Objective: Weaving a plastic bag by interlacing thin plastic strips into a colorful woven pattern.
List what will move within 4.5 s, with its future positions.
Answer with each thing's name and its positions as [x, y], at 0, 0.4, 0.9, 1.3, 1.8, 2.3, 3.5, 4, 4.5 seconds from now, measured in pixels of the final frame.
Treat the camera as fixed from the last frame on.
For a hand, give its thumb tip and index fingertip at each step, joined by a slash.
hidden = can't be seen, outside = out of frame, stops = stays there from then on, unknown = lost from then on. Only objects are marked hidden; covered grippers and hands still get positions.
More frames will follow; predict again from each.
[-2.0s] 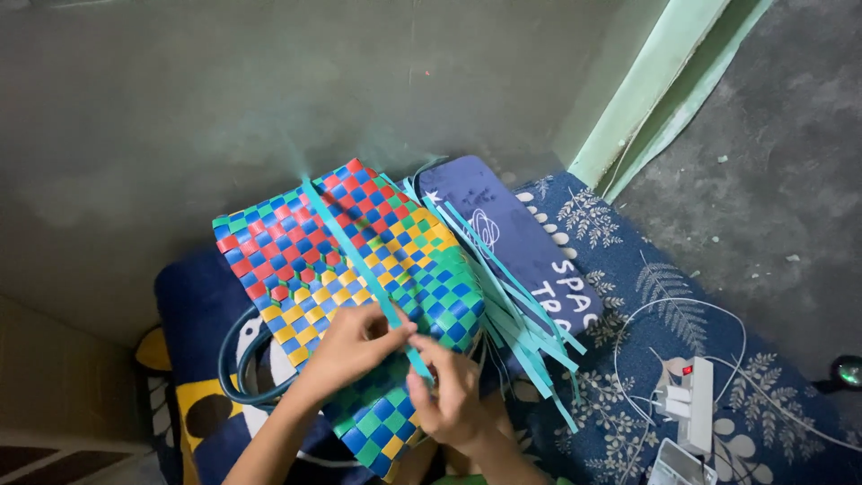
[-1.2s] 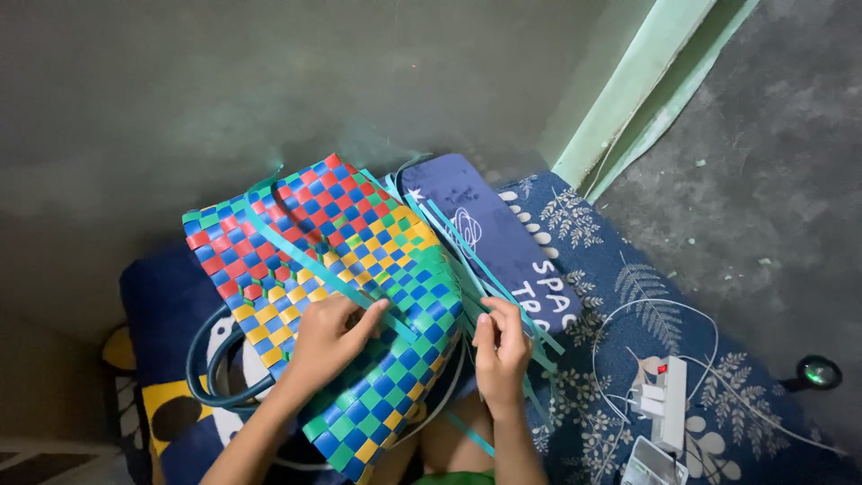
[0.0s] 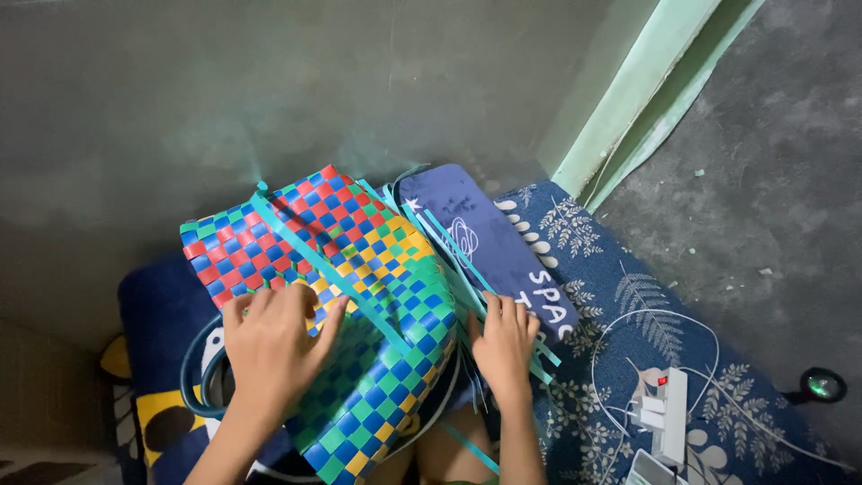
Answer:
multicolored woven plastic bag: [327, 310] [328, 308] [330, 308] [331, 304] [328, 309] [328, 309] [317, 324] [320, 323] [313, 330]
pale turquoise plastic strip: hidden hidden hidden [458, 265] [469, 239] [405, 309] [357, 294] [322, 281] [301, 302]
left hand: [348, 301]/[308, 308] [332, 298]/[336, 274] [281, 230]/[285, 211] [276, 206]/[272, 184] [275, 279]/[264, 239] [390, 324]/[364, 247] [387, 361]/[365, 369] [359, 337]/[338, 365] [241, 262]/[240, 313]
right hand: [474, 316]/[484, 297] [469, 318]/[484, 304] [483, 324]/[482, 304] [485, 313]/[480, 303] [492, 301]/[487, 292] [427, 340]/[428, 335] [396, 378]/[397, 380] [398, 385]/[394, 376] [399, 407]/[393, 413]

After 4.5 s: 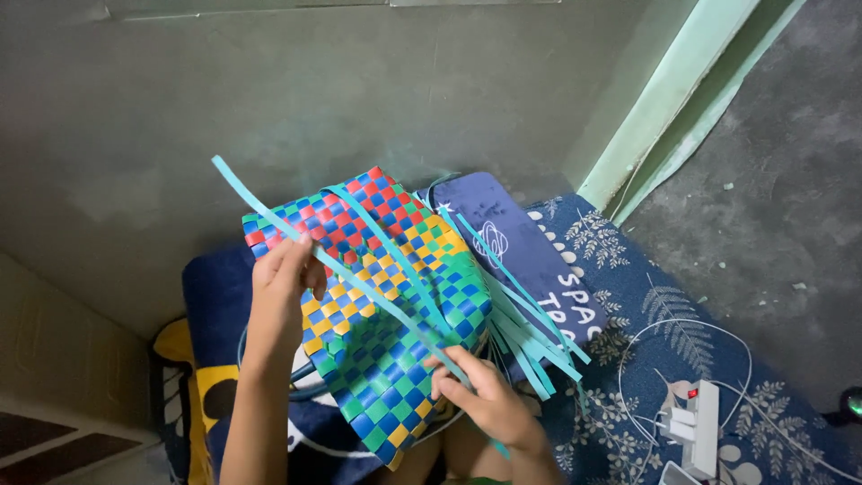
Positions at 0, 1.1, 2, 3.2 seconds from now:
pale turquoise plastic strip: [353, 279] [373, 245] [362, 260] [357, 262]
left hand: [311, 235]/[307, 280] [347, 235]/[368, 261] [381, 261]/[372, 294] [372, 264]/[366, 292]
right hand: [439, 377]/[431, 384] [425, 306]/[404, 314] [410, 329]/[430, 345] [403, 327]/[417, 328]

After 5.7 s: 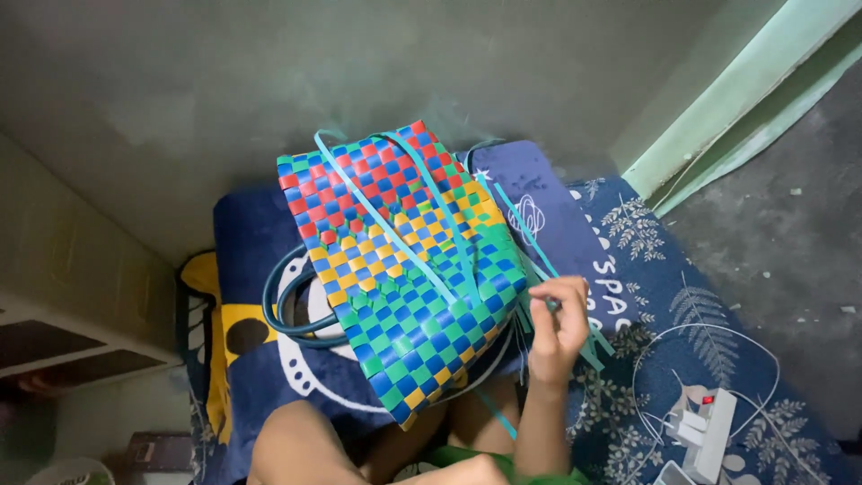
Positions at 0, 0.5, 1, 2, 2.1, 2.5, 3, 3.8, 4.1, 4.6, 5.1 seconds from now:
teal plastic strip: [541, 256] [541, 256] [541, 256] [552, 273] [556, 273] [569, 274] [630, 219] [517, 311] [511, 325] [465, 333] [422, 374]
right hand: [534, 292]/[528, 296] [537, 305]/[529, 307] [568, 319]/[555, 303] [553, 303]/[569, 292] [556, 301]/[573, 288] [581, 304]/[577, 298] [610, 303]/[604, 298] [555, 345]/[550, 331] [548, 352]/[543, 339] [526, 383]/[516, 362] [466, 419]/[473, 367]

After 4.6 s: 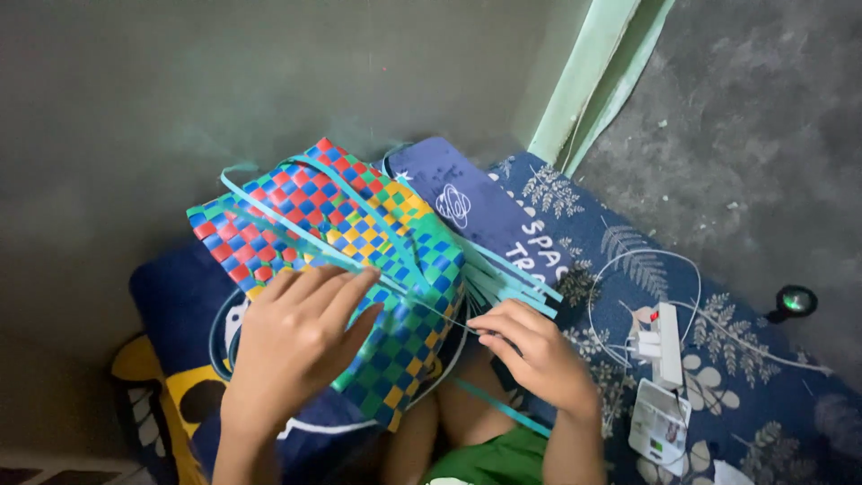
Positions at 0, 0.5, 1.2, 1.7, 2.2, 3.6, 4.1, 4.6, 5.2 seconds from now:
teal plastic strip: [397, 290] [378, 303] [321, 295] [342, 270] [368, 264] [349, 185] [345, 214] [324, 205] [335, 225]
left hand: [380, 303]/[375, 277] [390, 338]/[384, 309] [262, 273]/[266, 276] [333, 243]/[308, 247] [348, 236]/[359, 217] [392, 269]/[390, 276] [361, 243]/[367, 244] [366, 255]/[368, 252] [358, 250]/[362, 253]
right hand: [483, 338]/[468, 323] [441, 391]/[433, 343] [415, 384]/[446, 387] [433, 358]/[474, 361] [435, 346]/[470, 362] [419, 295]/[417, 303] [407, 305]/[412, 306] [404, 306]/[409, 306] [422, 313]/[415, 312]

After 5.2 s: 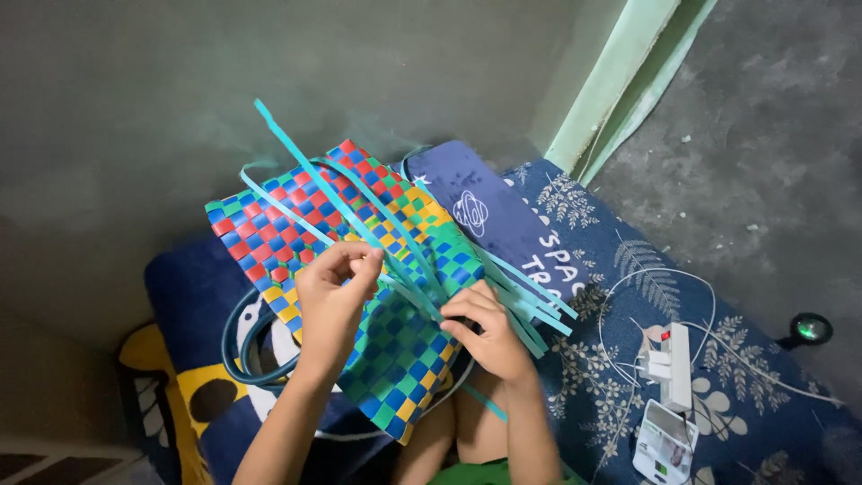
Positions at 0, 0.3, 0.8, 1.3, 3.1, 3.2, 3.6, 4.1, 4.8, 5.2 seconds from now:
teal plastic strip: [357, 225] [352, 226] [364, 231] [369, 228] [294, 264] stops
teal plastic strip: [486, 403] [486, 403] [486, 403] [486, 403] [641, 452] [576, 418] [555, 397] [457, 398] [417, 436] [536, 351]
right hand: [438, 319]/[431, 317] [435, 314]/[429, 319] [433, 319]/[438, 329] [453, 330]/[448, 314] [547, 392]/[542, 395] [545, 381]/[540, 386] [529, 351]/[527, 353] [511, 417]/[484, 389] [505, 417]/[474, 389] [525, 360]/[525, 357]

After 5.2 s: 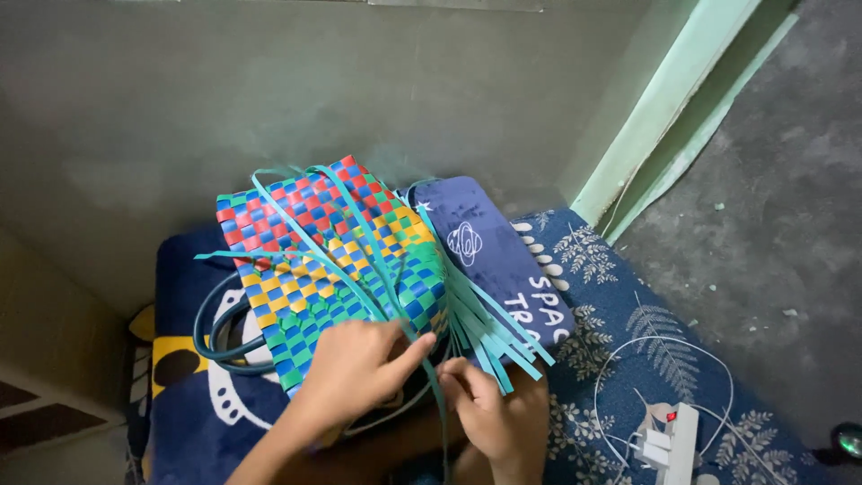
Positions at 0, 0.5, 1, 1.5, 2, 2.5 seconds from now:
teal plastic strip: [418, 344] [379, 356] [379, 333] [376, 327] [372, 310] [351, 293]
left hand: [429, 338]/[384, 366] [413, 289]/[393, 304] [379, 294]/[366, 296] [375, 266]/[368, 247] [366, 248]/[353, 214] [321, 208]/[300, 188]
right hand: [443, 371]/[449, 371] [382, 378]/[390, 368] [380, 363]/[389, 369] [377, 363]/[389, 370] [378, 360]/[389, 365] [388, 383]/[394, 369]

